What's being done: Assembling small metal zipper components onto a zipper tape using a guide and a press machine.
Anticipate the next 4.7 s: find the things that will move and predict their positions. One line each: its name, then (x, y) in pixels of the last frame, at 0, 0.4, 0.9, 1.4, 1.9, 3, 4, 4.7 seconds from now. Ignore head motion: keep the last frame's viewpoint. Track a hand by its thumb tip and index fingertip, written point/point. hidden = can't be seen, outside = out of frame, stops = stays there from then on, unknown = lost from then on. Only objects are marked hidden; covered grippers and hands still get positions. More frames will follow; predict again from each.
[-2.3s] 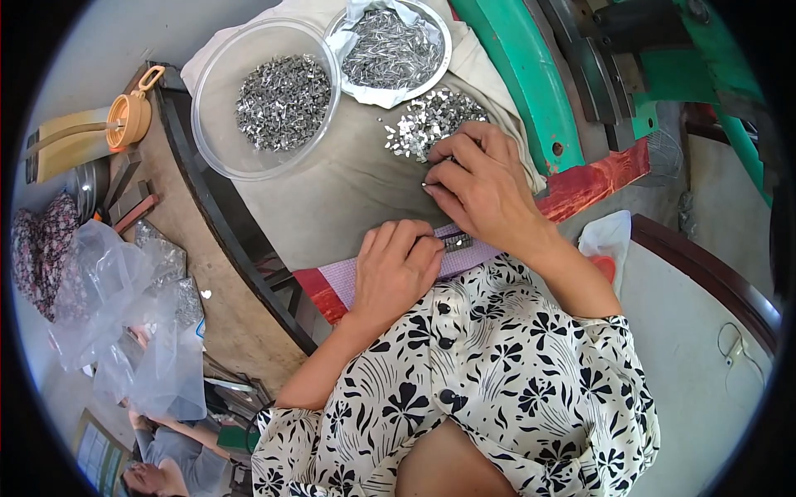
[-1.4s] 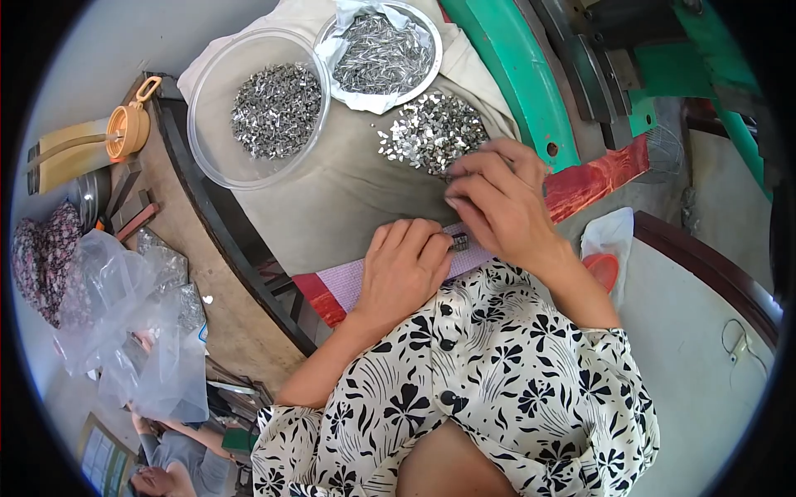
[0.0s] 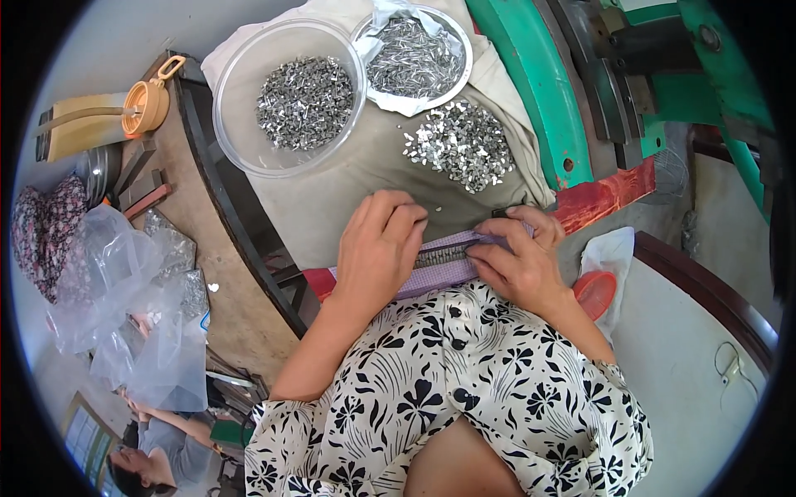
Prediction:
dark slotted metal guide bar: (442, 253) (449, 253) (450, 252) (460, 250) (437, 254) (466, 250) stops
left hand: (419, 227)/(417, 216) (423, 265)/(425, 254) (421, 266)/(423, 253) (442, 269)/(447, 253) (421, 225)/(420, 220) (450, 260)/(451, 253) (449, 268)/(449, 252) (456, 261)/(456, 253)
right hand: (479, 263)/(477, 254) (484, 250)/(481, 238) (445, 208)/(448, 201) (451, 212)/(452, 203) (472, 260)/(473, 252) (485, 259)/(486, 252) (482, 235)/(486, 228) (483, 230)/(484, 222)

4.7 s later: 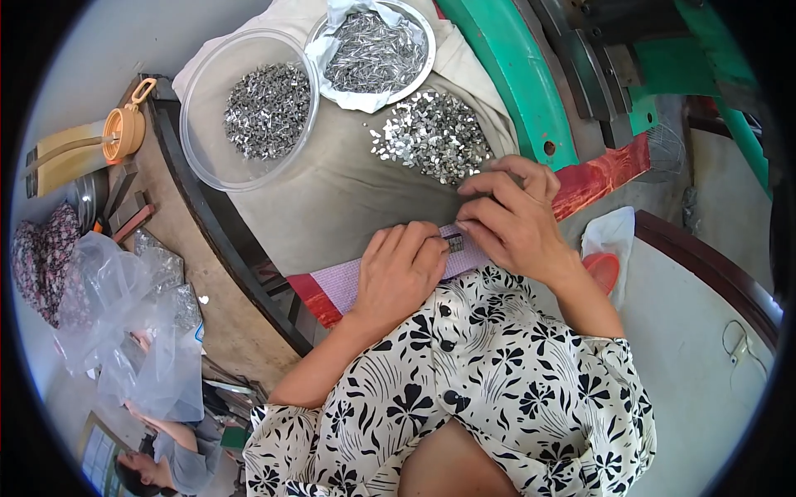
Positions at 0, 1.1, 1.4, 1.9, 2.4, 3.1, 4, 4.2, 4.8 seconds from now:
dark slotted metal guide bar: (453, 245) (427, 251) (422, 252) (427, 251) (410, 228) (405, 222) stops
left hand: (440, 256)/(439, 248) (404, 281)/(391, 253) (387, 280)/(378, 260) (402, 275)/(393, 258) (370, 259)/(362, 237) (370, 249)/(359, 226) stops
right hand: (465, 222)/(466, 215) (472, 253)/(470, 244) (471, 252)/(469, 245) (469, 260)/(466, 238) (461, 228)/(454, 215) (378, 65)/(380, 47) (356, 67)/(350, 62) (354, 67)/(350, 63) (365, 67)/(369, 57)

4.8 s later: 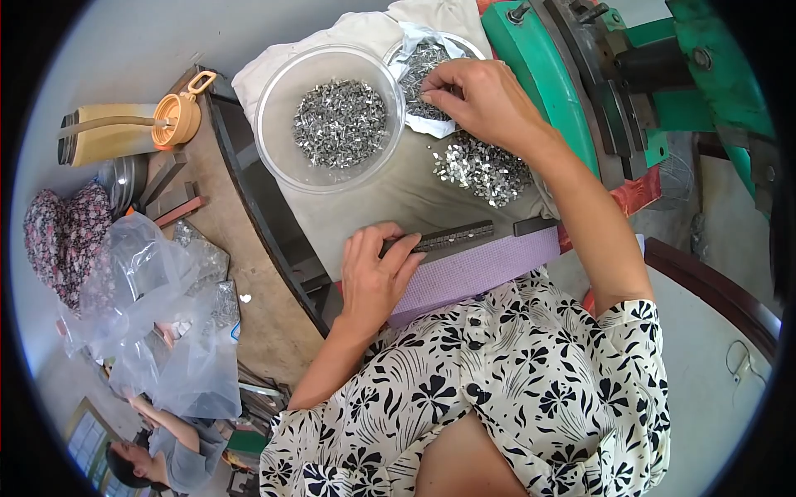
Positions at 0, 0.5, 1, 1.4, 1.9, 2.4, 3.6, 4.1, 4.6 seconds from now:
dark slotted metal guide bar: (453, 236) (452, 242) (452, 242) (452, 242) (452, 242) (452, 242) (421, 259) stops
thin silver metal pin: (422, 94) (435, 85) (454, 53) (451, 56) (452, 56) (466, 111) (403, 250) (401, 247) (396, 249)
left hand: (416, 259)/(413, 237) (417, 252)/(418, 226) (449, 68)/(445, 47) (437, 63)/(435, 55) (442, 69)/(443, 62) (433, 149)/(432, 133) (404, 268)/(400, 252) stops
right hand: (429, 96)/(431, 87) (437, 90)/(438, 84) (457, 50)/(450, 59) (453, 53)/(443, 58) (453, 61)/(443, 62) (470, 116)/(472, 109) (412, 253)/(413, 244) (413, 255)/(414, 243) (405, 254)/(411, 245)

